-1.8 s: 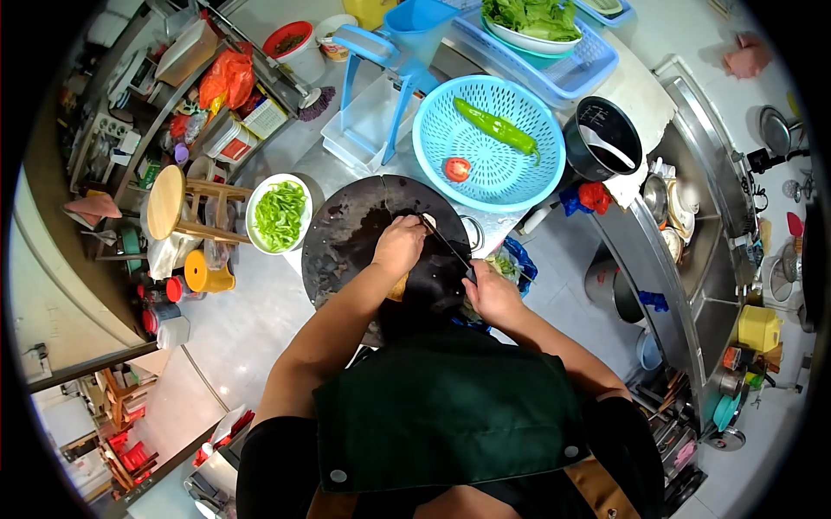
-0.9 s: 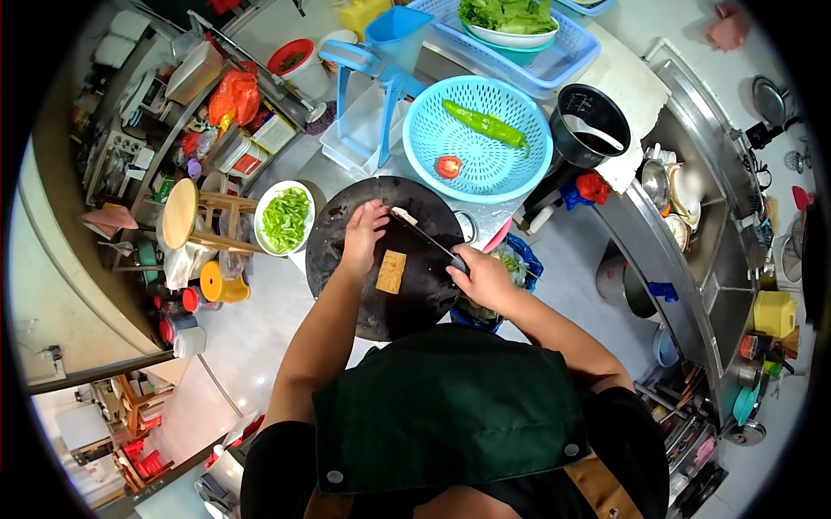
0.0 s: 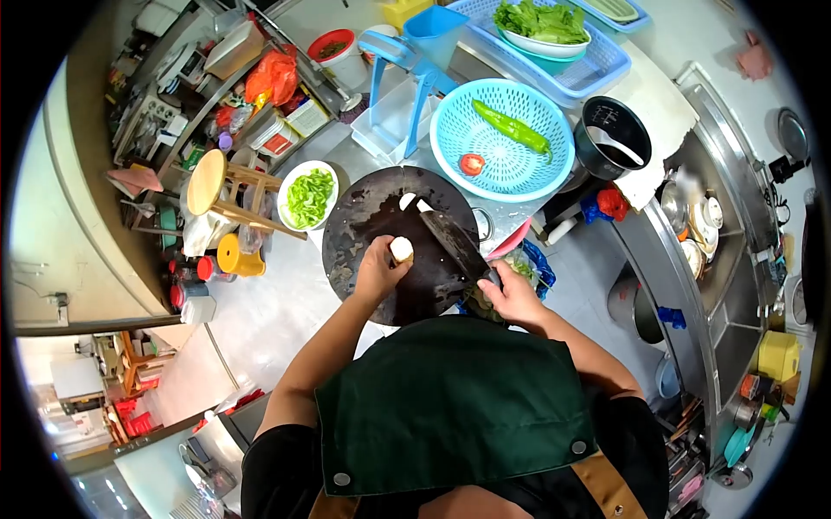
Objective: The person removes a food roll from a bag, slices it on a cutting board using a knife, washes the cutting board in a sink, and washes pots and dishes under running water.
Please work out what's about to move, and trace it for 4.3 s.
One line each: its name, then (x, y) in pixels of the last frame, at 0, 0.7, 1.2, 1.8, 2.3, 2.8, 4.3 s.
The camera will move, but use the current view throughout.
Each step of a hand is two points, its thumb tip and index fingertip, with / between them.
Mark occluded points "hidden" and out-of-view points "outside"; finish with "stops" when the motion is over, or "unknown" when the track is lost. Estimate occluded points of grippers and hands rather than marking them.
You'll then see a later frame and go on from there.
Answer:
cleaver with black handle: (454, 243) (422, 279) (416, 278) (412, 274) (414, 273) (417, 252) (385, 271)
tan food roll with white inside: (401, 250) (393, 263) (393, 261) (392, 259) (391, 258) (379, 255) (374, 273)
left hand: (410, 265)/(394, 244) (399, 274)/(395, 266) (398, 272)/(395, 266) (398, 272)/(394, 266) (397, 272)/(393, 266) (377, 252)/(367, 248) (394, 303)/(395, 288)
right hand: (481, 284)/(487, 268) (444, 306)/(452, 291) (437, 307)/(449, 298) (433, 301)/(445, 294) (432, 296)/(444, 288) (439, 275)/(447, 261) (409, 292)/(418, 273)

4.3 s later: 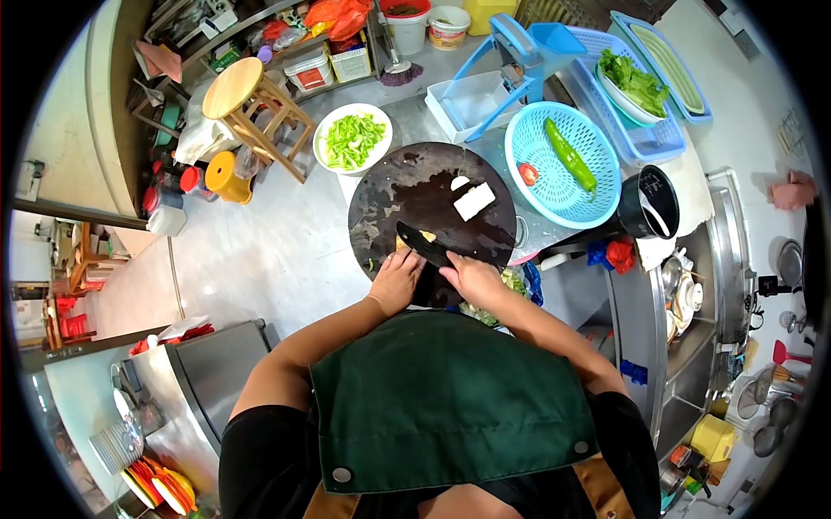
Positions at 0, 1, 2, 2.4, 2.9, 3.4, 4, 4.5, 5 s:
cleaver with black handle: (423, 245) (438, 265) (427, 254) (434, 261) (426, 237) (416, 244) (416, 249) (424, 257) (415, 253)
left hand: (417, 280)/(420, 264) (414, 276)/(422, 260) (413, 275)/(420, 259) (410, 275)/(418, 255) (406, 273)/(419, 255) (402, 272)/(416, 254) (400, 266)/(412, 252) stops
right hand: (444, 274)/(454, 258) (463, 294)/(467, 278) (449, 280)/(455, 272) (458, 287)/(460, 281) (451, 258)/(450, 264) (438, 266)/(441, 267) (437, 271)/(440, 272) (445, 278)/(447, 281) (437, 270)/(439, 274)

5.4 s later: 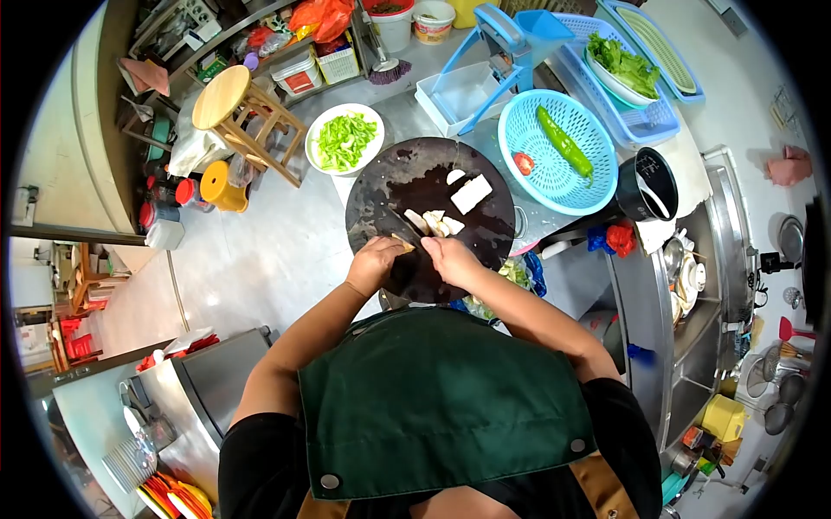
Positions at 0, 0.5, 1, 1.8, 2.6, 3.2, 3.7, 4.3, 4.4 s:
cleaver with black handle: (409, 227) (398, 236) (398, 239) (401, 228) (440, 267) (445, 232) (440, 251) stops
tan food roll with white inside: (403, 244) (402, 241) (401, 244) (397, 245) (441, 213) stops
left hand: (394, 258)/(404, 249) (394, 257)/(401, 249) (391, 256)/(399, 249) (395, 249)/(398, 246) (477, 208)/(468, 185) (393, 223)/(379, 206) (416, 260)/(426, 249) stops
right hand: (423, 245)/(427, 255) (421, 251)/(425, 258) (424, 255)/(431, 266) (421, 242)/(423, 254) (438, 283)/(447, 269) (457, 258)/(465, 246) (464, 277)/(474, 262) (460, 279)/(471, 268) (459, 278)/(470, 268)

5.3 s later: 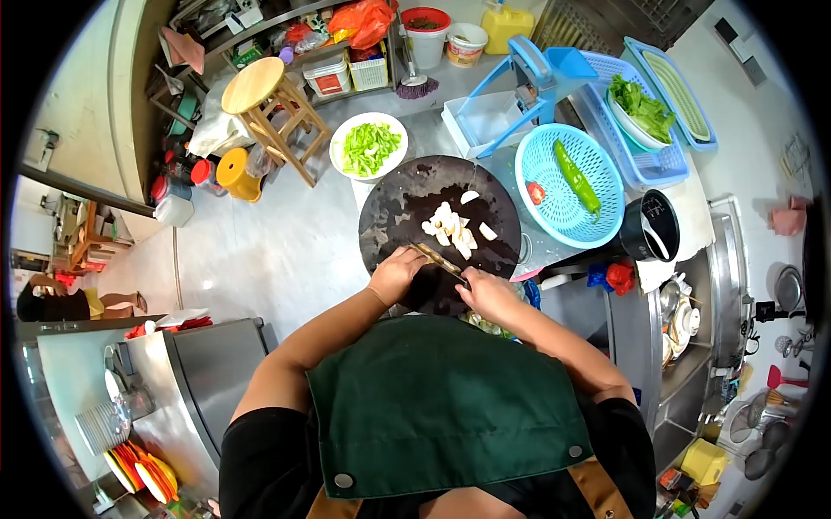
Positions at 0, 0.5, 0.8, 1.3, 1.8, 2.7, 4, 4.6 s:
cleaver with black handle: (439, 262) (437, 261) (431, 253) (432, 255) (425, 251) (415, 237) (421, 258) (419, 252)
left hand: (414, 272)/(428, 259) (412, 271)/(423, 258) (409, 270)/(420, 260) (407, 271)/(415, 260) stops
right hand: (455, 286)/(466, 278) (454, 284)/(465, 277) (447, 274)/(457, 265) (449, 279)/(457, 268) (440, 275)/(451, 267) (428, 263)/(438, 255) (440, 287)/(449, 273) (438, 276)/(448, 266)

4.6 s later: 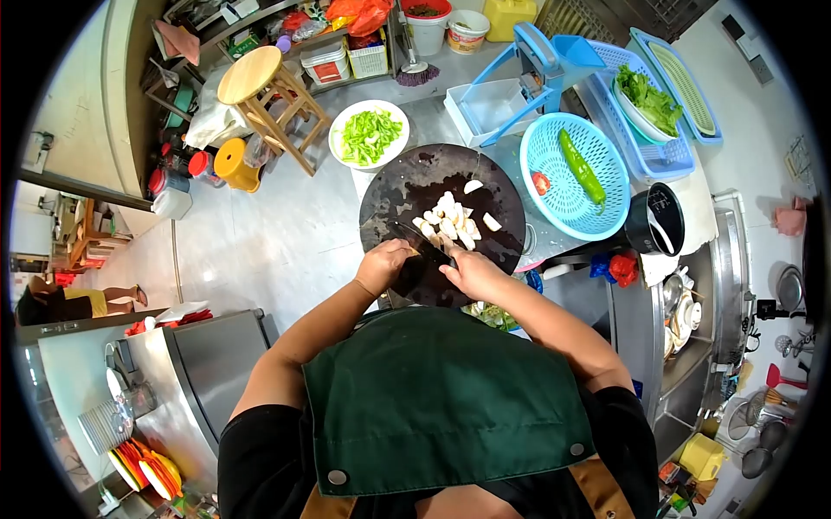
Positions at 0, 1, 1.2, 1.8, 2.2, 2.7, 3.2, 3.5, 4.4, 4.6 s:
cleaver with black handle: (422, 244) (460, 211) (516, 238) (499, 226) (479, 240) (460, 238) (457, 300) (532, 406) outside outside
tan food roll with white inside: (449, 222) (449, 222) (449, 222) (463, 228) (462, 228) (452, 219) (485, 260) (560, 387) outside outside
left hand: (404, 258)/(413, 254) (437, 220)/(446, 214) (441, 246)/(442, 218) (486, 227)/(480, 187) (474, 265)/(474, 217) (464, 241)/(466, 218) (483, 282)/(498, 268) (548, 400)/(569, 401) outside outside
right hand: (442, 268)/(451, 257) (482, 240)/(479, 247) (524, 265)/(521, 272) (502, 252)/(502, 255) (478, 282)/(477, 271) (450, 271)/(451, 260) (448, 300)/(453, 290) (514, 405)/(521, 399) outside outside

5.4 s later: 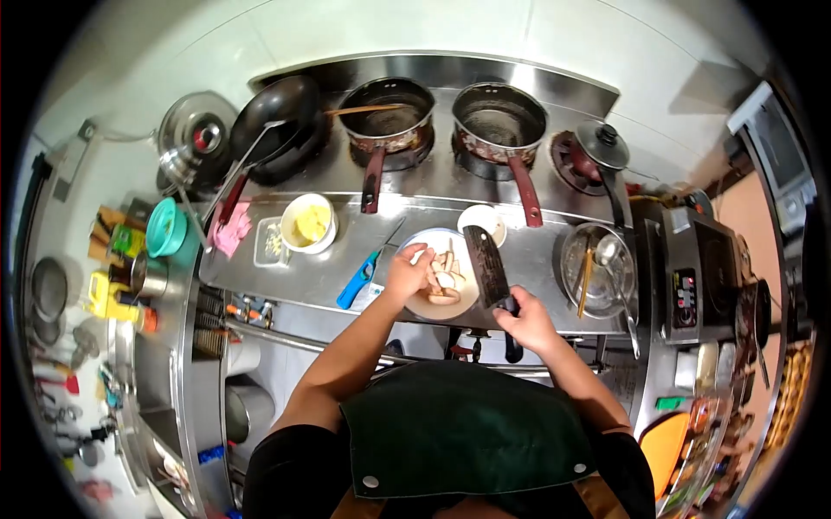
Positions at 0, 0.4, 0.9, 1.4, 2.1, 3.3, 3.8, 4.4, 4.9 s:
cleaver with black handle: (488, 269) (454, 262) (251, 470) (214, 496) (162, 479) (103, 367) (172, 380) (171, 375) (144, 421)
left hand: (429, 253)/(424, 253) (319, 339)/(320, 334) (329, 516)/(330, 514) outside outside (214, 502)/(216, 502) (229, 504)/(231, 504) outside outside
right hand: (496, 311)/(506, 307) (462, 321)/(468, 282) (284, 475)/(282, 470) (238, 504)/(236, 498) (179, 485)/(177, 481) (118, 368)/(114, 364) (168, 371)/(170, 375) (175, 371)/(173, 367) (159, 434)/(157, 419)

